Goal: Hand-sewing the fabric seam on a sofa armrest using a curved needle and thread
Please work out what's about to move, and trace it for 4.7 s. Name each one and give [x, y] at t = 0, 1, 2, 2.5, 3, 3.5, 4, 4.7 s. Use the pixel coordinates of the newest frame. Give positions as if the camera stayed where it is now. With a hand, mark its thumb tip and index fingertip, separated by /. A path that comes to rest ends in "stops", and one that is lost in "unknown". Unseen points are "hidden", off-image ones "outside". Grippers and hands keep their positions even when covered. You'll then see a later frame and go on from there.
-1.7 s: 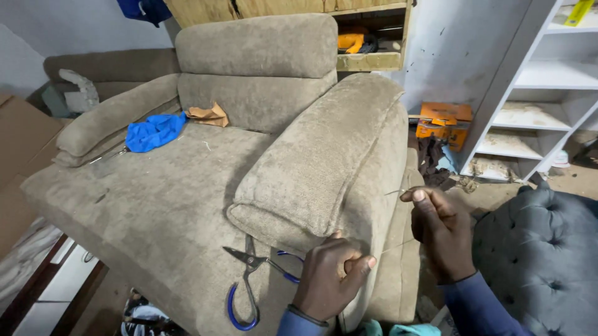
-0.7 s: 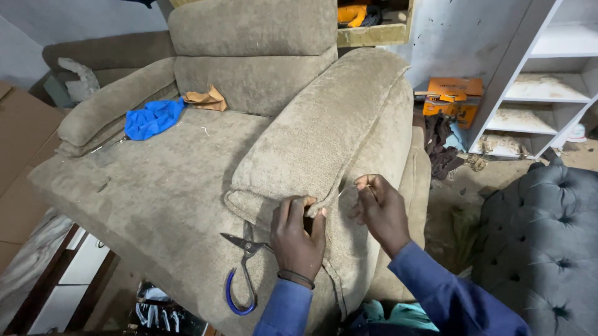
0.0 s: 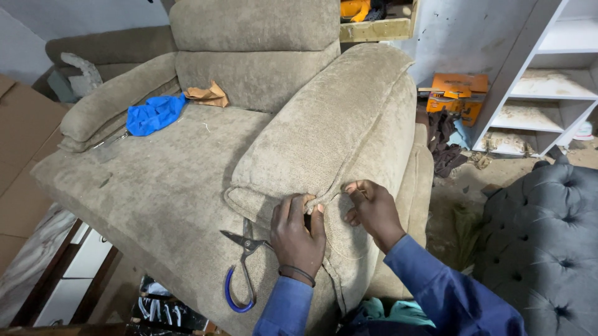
curved needle with thread: [340, 191] [346, 192] [344, 194] [342, 192] [339, 197] [330, 202] [342, 197] [365, 193]
left hand: [317, 206]/[313, 200] [316, 208]/[312, 201] [314, 203]/[308, 195] [315, 204]/[309, 197] [315, 208]/[308, 201] [315, 210]/[307, 204] [305, 217]/[317, 211] [319, 234]/[316, 230]
right hand: [348, 186]/[344, 192] [351, 190]/[349, 194] [352, 192]/[348, 193] [350, 191]/[346, 193] [346, 195]/[343, 199] [335, 203]/[333, 207] [350, 191]/[357, 197] [329, 241]/[329, 206]

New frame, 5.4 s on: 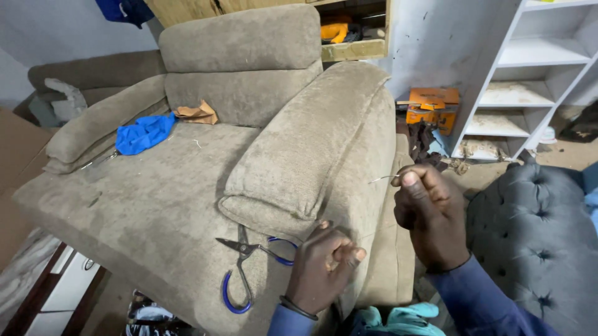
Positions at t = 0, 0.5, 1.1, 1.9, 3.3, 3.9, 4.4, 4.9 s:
curved needle with thread: [385, 177] [367, 199] [345, 202] [328, 203] [326, 202] [326, 201] [323, 203] [326, 199]
left hand: [361, 246]/[337, 265] [350, 246]/[327, 268] [324, 222]/[309, 210] [306, 212]/[306, 206] [306, 212]/[305, 204] [308, 213]/[305, 205] [309, 212]/[305, 205] [306, 220]/[319, 209]
right hand: [409, 177]/[398, 187] [386, 197]/[375, 207] [365, 200]/[358, 209] [342, 202]/[338, 206] [335, 201]/[331, 203] [337, 197]/[333, 199] [330, 202]/[335, 201] [332, 208]/[332, 202]

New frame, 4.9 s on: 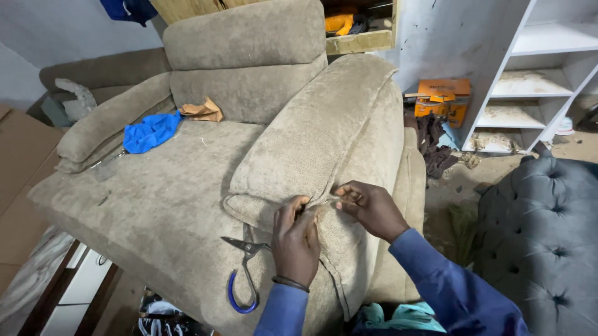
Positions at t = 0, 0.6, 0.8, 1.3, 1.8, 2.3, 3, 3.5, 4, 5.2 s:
curved needle with thread: [330, 196] [322, 204] [315, 221] [310, 245] [386, 197] [368, 199] [332, 197] [330, 201] [333, 202] [323, 212]
left hand: [309, 218]/[322, 207] [313, 220]/[319, 218] [320, 222]/[312, 232] [293, 234]/[320, 237] [362, 240]/[339, 257] [336, 230]/[329, 218] [311, 209]/[309, 203] [310, 210]/[309, 203] [307, 210]/[308, 201] [308, 232]/[314, 227]
right hand: [336, 205]/[336, 199] [329, 198]/[332, 190] [329, 226]/[321, 207] [321, 249]/[315, 253] [408, 193]/[396, 200] [376, 196]/[372, 200] [342, 197]/[338, 196] [337, 201]/[333, 203] [340, 200]/[345, 201] [331, 204]/[338, 208]

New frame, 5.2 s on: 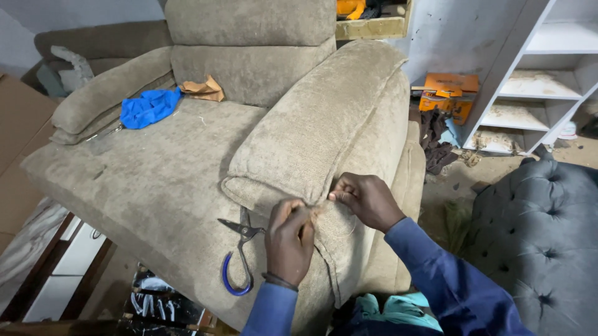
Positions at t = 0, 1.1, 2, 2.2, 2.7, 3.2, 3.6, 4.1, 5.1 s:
curved needle with thread: [323, 203] [322, 202] [338, 207] [371, 187] [357, 209] [357, 205] [352, 198] [358, 213] [353, 251]
left hand: [307, 221]/[313, 217] [320, 208]/[318, 208] [362, 258]/[363, 218] [386, 250]/[358, 252] [362, 237]/[332, 256] [359, 241]/[331, 258] [357, 231]/[327, 249] [358, 239]/[323, 253] [307, 260]/[303, 247]
right hand: [332, 195]/[339, 199] [332, 228]/[328, 195] [353, 207]/[342, 219] [397, 188]/[380, 196] [382, 209]/[366, 214] [379, 206]/[364, 213] [372, 197]/[360, 205] [376, 212]/[363, 222] [371, 249]/[363, 257]

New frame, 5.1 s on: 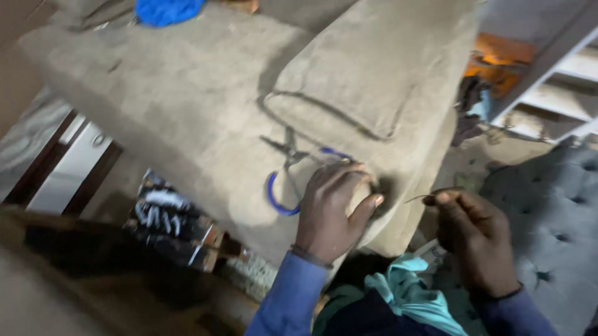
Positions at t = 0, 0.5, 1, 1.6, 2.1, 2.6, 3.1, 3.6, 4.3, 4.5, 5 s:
curved needle with thread: [419, 197] [415, 208] [431, 207] [429, 197] [405, 208] [372, 146] [381, 151] [395, 171] [376, 172] [375, 172] [400, 173]
left hand: [382, 195]/[372, 182] [383, 198]/[366, 180] [391, 197]/[372, 191] [406, 200]/[379, 190] [355, 117]/[350, 95] [353, 123]/[365, 92] [362, 135]/[371, 110] [375, 126]/[381, 122] [371, 133]/[378, 117] [382, 152]/[379, 118] [381, 119]/[390, 115]
right hand: [443, 197]/[428, 204] [439, 203]/[427, 213] [456, 204]/[444, 214] [450, 195]/[436, 201] [425, 217]/[417, 209] [382, 148]/[372, 155] [393, 160]/[386, 157] [404, 184]/[405, 177] [386, 181]/[382, 178] [384, 182]/[378, 181] [409, 182]/[403, 177]

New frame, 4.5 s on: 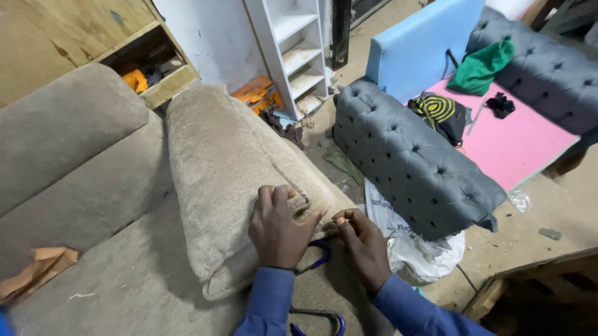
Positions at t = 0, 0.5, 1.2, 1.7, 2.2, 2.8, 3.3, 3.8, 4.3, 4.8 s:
curved needle with thread: [328, 222] [338, 204] [307, 188] stops
left hand: [319, 210]/[293, 199] [294, 198]/[294, 190] [290, 194]/[297, 186] [290, 193]/[297, 186] [290, 192]/[297, 185] [290, 195]/[297, 189] [290, 197]/[295, 192] [291, 199]/[295, 193] [298, 201]/[296, 194] [294, 205]/[297, 191]
right hand: [341, 220]/[336, 223] [349, 202]/[342, 204] [317, 185]/[311, 188] [309, 190]/[306, 192] [307, 185]/[303, 188] [306, 187]/[303, 190] [304, 191]/[302, 194] [307, 191]/[305, 194] [309, 189]/[312, 187] [308, 189]/[311, 188]

